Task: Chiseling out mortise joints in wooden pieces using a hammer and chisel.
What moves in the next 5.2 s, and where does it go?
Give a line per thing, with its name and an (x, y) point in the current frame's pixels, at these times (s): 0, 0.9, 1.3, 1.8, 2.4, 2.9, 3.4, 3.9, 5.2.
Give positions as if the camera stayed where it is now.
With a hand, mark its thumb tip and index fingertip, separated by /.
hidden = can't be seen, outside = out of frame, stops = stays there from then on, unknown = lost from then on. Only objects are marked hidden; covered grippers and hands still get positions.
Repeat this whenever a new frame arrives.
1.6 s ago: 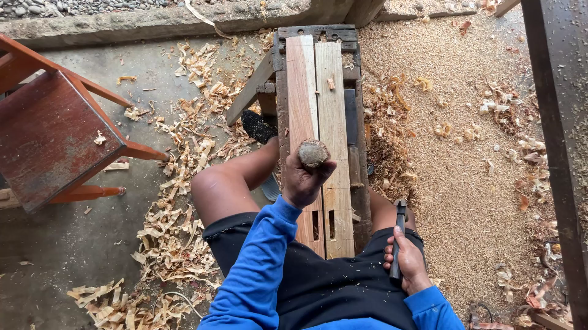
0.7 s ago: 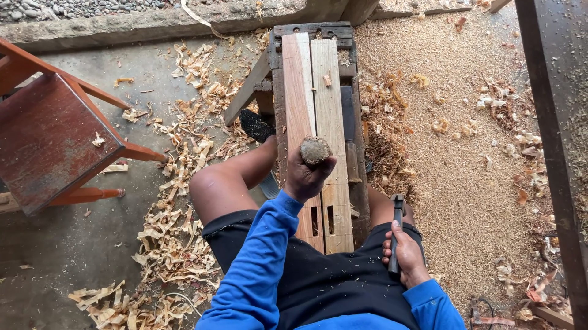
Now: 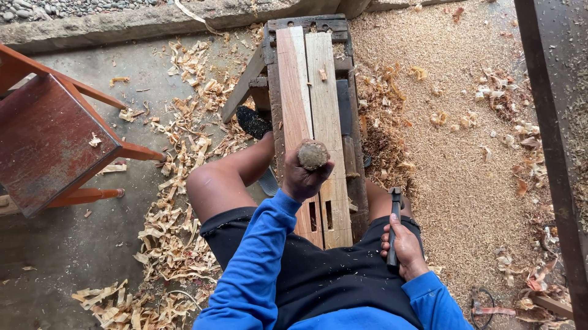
claw hammer: (394, 225) (371, 157) (346, 182) (414, 223) (406, 220) (406, 221) (401, 224) (400, 218) (397, 217)
narrow chisel with wooden handle: (311, 160) (308, 166) (308, 164) (327, 164) (375, 148) (369, 169) (363, 190) (357, 207) (357, 207)
wide chisel with wooden handle: (346, 133) (346, 133) (346, 133) (346, 133) (346, 133) (346, 133) (362, 137) (342, 87) (364, 206)
left hand: (333, 162)/(326, 155) (328, 160)/(319, 152) (326, 136)/(315, 124) (350, 152)/(337, 142) (380, 140)/(371, 130) (372, 179)/(368, 170) (352, 161)/(363, 136) (315, 78)/(277, 49) (366, 169)/(365, 143)
right hand: (394, 217)/(387, 230) (376, 195)/(382, 183) (349, 208)/(360, 197) (415, 218)/(402, 229) (410, 212)/(394, 225) (409, 212)/(395, 226) (406, 213)/(392, 228) (404, 210)/(389, 224) (403, 206)/(388, 220)

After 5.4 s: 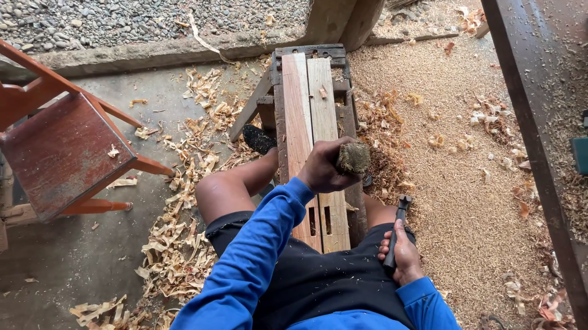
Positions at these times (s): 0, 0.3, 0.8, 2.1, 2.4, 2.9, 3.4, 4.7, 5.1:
claw hammer: (397, 231) (397, 230) (392, 223) (363, 149) (377, 178) (393, 213) (389, 232) (382, 228) (430, 177)
wide chisel with wooden handle: (348, 161) (353, 160) (357, 154) (315, 165) (313, 160) (323, 114) (328, 136) (331, 138) (335, 133)
left hand: (362, 176)/(362, 152) (363, 177)/(363, 152) (363, 169)/(361, 138) (332, 166)/(328, 154) (334, 161)/(330, 151) (349, 120)/(345, 100) (350, 146)/(348, 134) (354, 153)/(354, 137) (356, 146)/(356, 127)
right hand: (401, 221)/(388, 235) (401, 219)/(388, 234) (393, 216)/(383, 232) (366, 178)/(368, 175) (367, 188)/(373, 179) (386, 225)/(382, 235) (386, 240)/(381, 255) (379, 238)/(376, 252) (426, 190)/(414, 190)

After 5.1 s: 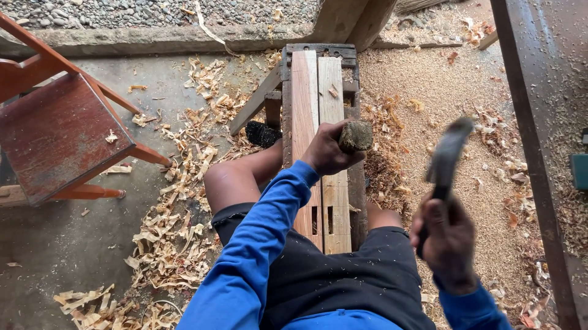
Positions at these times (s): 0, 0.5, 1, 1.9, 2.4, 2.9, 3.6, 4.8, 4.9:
claw hammer: (440, 191) (436, 133) (387, 165) (398, 214) (414, 191) (365, 157) (387, 182) (388, 240) (388, 241)
wide chisel with wooden handle: (351, 140) (339, 138) (320, 125) (350, 139) (349, 133) (326, 139) (310, 100) (299, 155) (299, 155)
left hand: (364, 153)/(365, 134) (352, 151)/(350, 138) (344, 128)/(342, 119) (365, 153)/(365, 134) (362, 146)/(364, 130) (347, 144)/(346, 133) (324, 86)/(324, 94) (325, 149)/(320, 154) (326, 150)/(321, 154)
right hand: (436, 203)/(422, 202) (430, 159)/(423, 162) (377, 194)/(383, 189) (397, 221)/(387, 233) (410, 207)/(397, 216) (364, 181)/(378, 179) (383, 207)/(385, 219) (385, 246)/(378, 260) (386, 246)/(379, 260)

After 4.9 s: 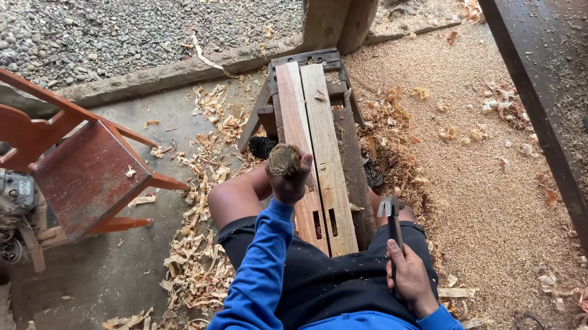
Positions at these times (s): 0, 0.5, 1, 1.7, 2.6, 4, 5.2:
claw hammer: (395, 237) (393, 236) (392, 235) (405, 156) (337, 174) (388, 230) (378, 233)
wide chisel with wooden handle: (286, 164) (283, 168) (287, 170) (295, 156) (306, 168) (275, 176) (277, 177)
left hand: (310, 156)/(306, 160) (306, 160)/(300, 160) (309, 160)/(301, 160) (318, 152)/(313, 152) (328, 161)/(320, 149) (297, 165)/(293, 168) (298, 164)/(292, 165)
right hand: (393, 242)/(389, 258) (391, 242)/(387, 258) (390, 241)/(386, 257) (391, 185)/(389, 181) (343, 198)/(355, 182) (383, 244)/(381, 258) (375, 245)/(373, 257)

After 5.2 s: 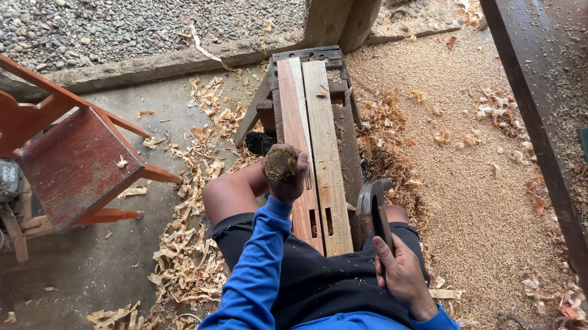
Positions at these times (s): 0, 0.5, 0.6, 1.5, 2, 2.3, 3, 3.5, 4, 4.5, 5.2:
claw hammer: (380, 227) (380, 228) (380, 228) (382, 178) (345, 147) (508, 140) (480, 185) (414, 166) (413, 239) (377, 220) (424, 221)
wide chisel with wooden handle: (282, 167) (280, 167) (280, 168) (286, 139) (315, 136) (323, 132) (321, 137) (307, 158) (286, 163) (274, 190) (273, 180)
left hand: (303, 154)/(297, 155) (301, 155)/(296, 154) (300, 155)/(294, 153) (307, 133)/(296, 133) (330, 137)/(323, 125) (338, 139)/(331, 122) (337, 137)/(333, 124) (329, 156)/(319, 158) (308, 151)/(299, 159) (255, 179)/(248, 182) (293, 166)/(287, 170)
right hand: (377, 239)/(374, 251) (376, 240)/(374, 253) (376, 240)/(374, 253) (380, 198)/(378, 199) (354, 163)/(364, 156) (493, 121)/(475, 116) (470, 136)/(448, 129) (396, 182)/(401, 183) (405, 234)/(402, 245) (359, 223)/(365, 226) (408, 209)/(411, 216)

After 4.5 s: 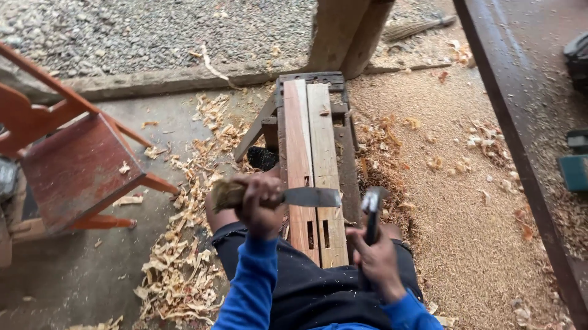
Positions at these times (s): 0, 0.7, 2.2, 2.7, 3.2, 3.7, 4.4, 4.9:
claw hammer: (370, 231) (414, 235) (345, 165) (353, 173) (408, 216) (430, 271) (419, 266) (412, 261)
narrow chisel with wooden handle: (351, 238) (351, 238) (351, 238) (351, 238) (351, 238) (351, 238) (362, 216) (311, 119)
wide chisel with wooden handle: (276, 195) (274, 186) (324, 173) (319, 169) (260, 187) (363, 177) (343, 175) (343, 175)
left hand: (260, 182)/(254, 184) (295, 173)/(289, 177) (342, 168)/(338, 158) (337, 167)/(333, 155) (280, 168)/(279, 171) (370, 202)/(376, 201) (367, 237)/(368, 237) (311, 147)/(310, 124)
right hand: (353, 233)/(359, 237) (400, 222)/(402, 230) (377, 181)/(387, 167) (361, 185)/(369, 184) (399, 220)/(395, 226) (424, 268)/(416, 280) (422, 251)/(412, 265) (415, 248)/(406, 262)

